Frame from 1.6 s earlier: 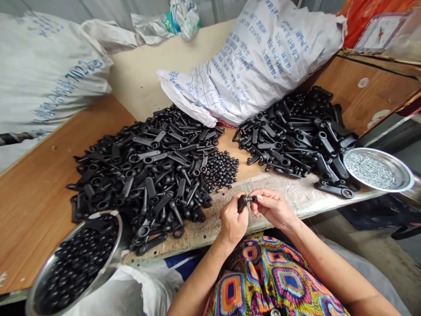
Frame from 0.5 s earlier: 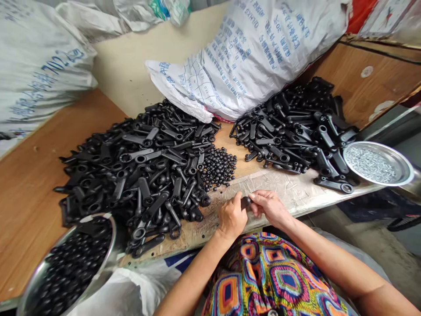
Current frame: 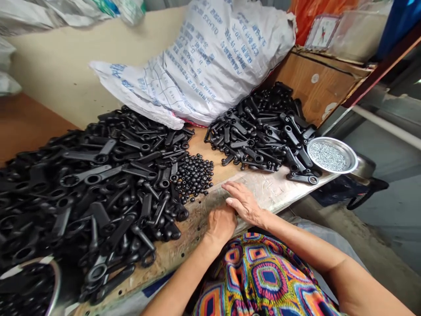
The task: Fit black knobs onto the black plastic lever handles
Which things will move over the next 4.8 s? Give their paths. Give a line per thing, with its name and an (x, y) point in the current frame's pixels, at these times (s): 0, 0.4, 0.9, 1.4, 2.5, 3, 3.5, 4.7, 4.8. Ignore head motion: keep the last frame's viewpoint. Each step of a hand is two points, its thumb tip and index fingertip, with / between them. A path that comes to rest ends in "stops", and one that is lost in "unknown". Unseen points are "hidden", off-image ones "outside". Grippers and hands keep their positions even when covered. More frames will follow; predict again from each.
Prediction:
black plastic lever handle: (224, 210) (225, 211) (235, 145) stops
black plastic lever handle: hidden hidden hidden hidden (153, 240) (189, 238) (191, 237) (205, 213) (207, 212)
small black knob: hidden hidden hidden hidden hidden hidden (215, 185) (208, 209) (210, 209)
left hand: (228, 211)/(230, 211) (224, 223)/(211, 205) (199, 234)/(184, 225) (190, 240)/(174, 232) (185, 244)/(162, 242) (193, 232)/(196, 231) (195, 232)/(198, 227) (207, 213)/(212, 215) (207, 214)/(213, 214)
right hand: (226, 201)/(220, 190) (234, 211)/(225, 206) (227, 161)/(224, 158) (204, 177)/(204, 177) (155, 243)/(162, 241) (213, 190)/(211, 188) (217, 185)/(217, 187) (211, 208)/(208, 207) (213, 208)/(209, 208)

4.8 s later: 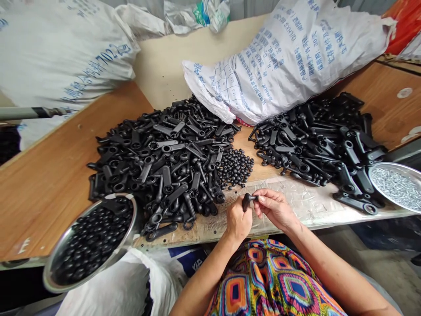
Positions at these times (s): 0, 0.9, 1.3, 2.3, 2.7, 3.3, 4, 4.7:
black plastic lever handle: (247, 202) (264, 205) (277, 192) (304, 167) hidden hidden hidden hidden
black plastic lever handle: hidden hidden hidden (217, 190) (217, 190) (217, 190) (217, 190) (224, 202)
left hand: (247, 203)/(252, 206) (253, 205)/(255, 202) (263, 211)/(265, 216) (245, 221)/(237, 207) (243, 222)/(239, 209) (241, 221)/(242, 213) (238, 229)/(241, 218) (221, 236)/(225, 228)
right hand: (259, 199)/(255, 198) (272, 196)/(270, 199) (266, 196)/(259, 188) (306, 159)/(301, 157) (304, 160)/(303, 160) (306, 168)/(311, 173) (278, 168)/(277, 164) (230, 211)/(234, 213)

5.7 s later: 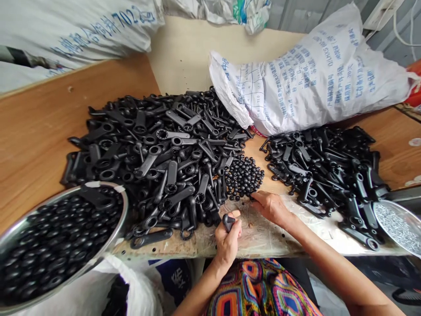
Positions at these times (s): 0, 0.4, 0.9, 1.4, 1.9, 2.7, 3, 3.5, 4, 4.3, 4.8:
black plastic lever handle: (228, 222) (230, 220) (228, 221) (252, 223) (259, 222) (276, 223) (288, 230) (313, 245) (327, 236) (334, 232) (344, 226)
small black knob: hidden hidden (256, 210) (278, 226) (282, 225) hidden hidden hidden hidden hidden hidden
left hand: (239, 220)/(239, 215) (242, 220)/(241, 214) (243, 222)/(241, 215) (266, 227)/(264, 231) (266, 223)/(266, 222) (262, 220)/(264, 213) (278, 226)/(278, 228) (312, 246)/(307, 225) (281, 242)/(282, 221) (250, 236)/(248, 220) (322, 230)/(329, 221)

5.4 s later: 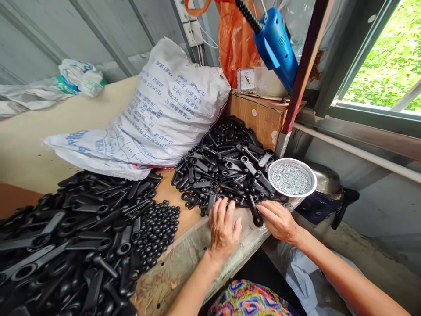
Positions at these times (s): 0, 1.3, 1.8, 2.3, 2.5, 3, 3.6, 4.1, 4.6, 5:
black plastic lever handle: hidden hidden hidden hidden hidden hidden hidden hidden outside (138, 311)
left hand: (235, 217)/(232, 202) (235, 231)/(240, 221) unknown
right hand: (269, 215)/(257, 207) (267, 211)/(258, 207) (194, 266)/(184, 266) (197, 232)/(187, 228) (207, 213)/(197, 210) (204, 208)/(196, 203) (176, 227)/(180, 226) (175, 212)/(178, 215) (176, 219)/(179, 218) (188, 246)/(191, 249)

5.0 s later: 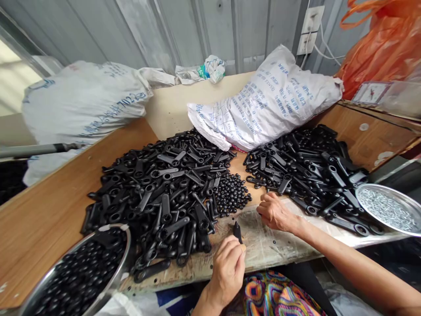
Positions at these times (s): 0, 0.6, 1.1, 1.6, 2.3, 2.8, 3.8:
black plastic lever handle: (237, 233) (240, 235) (241, 236) (250, 226) (246, 234) (245, 229) (248, 231)
small black knob: hidden (262, 229) (274, 233) (288, 237) (285, 235) (288, 242) (257, 229)
left hand: (239, 256)/(249, 254) (241, 246)/(241, 241) (230, 237)/(239, 226) (250, 234)/(250, 237) (242, 237)/(252, 230) (244, 229)/(243, 219) (251, 231)/(254, 226)
right hand: (263, 213)/(265, 217) (258, 185)/(258, 188) (269, 242)/(270, 236) (287, 244)/(282, 237) (285, 243)/(280, 234) (292, 249)/(286, 244) (259, 232)/(257, 226)

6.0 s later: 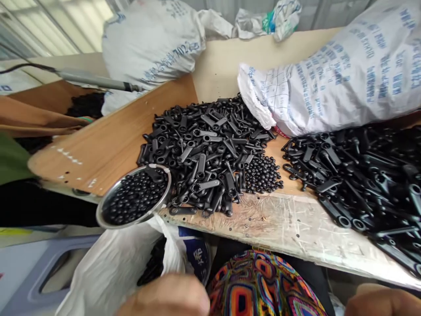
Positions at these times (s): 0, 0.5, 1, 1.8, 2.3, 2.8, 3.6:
black plastic lever handle: hidden hidden hidden (224, 181) (257, 189) (277, 209) (267, 218)
small black knob: hidden hidden hidden hidden (300, 201) (316, 215) (283, 206)

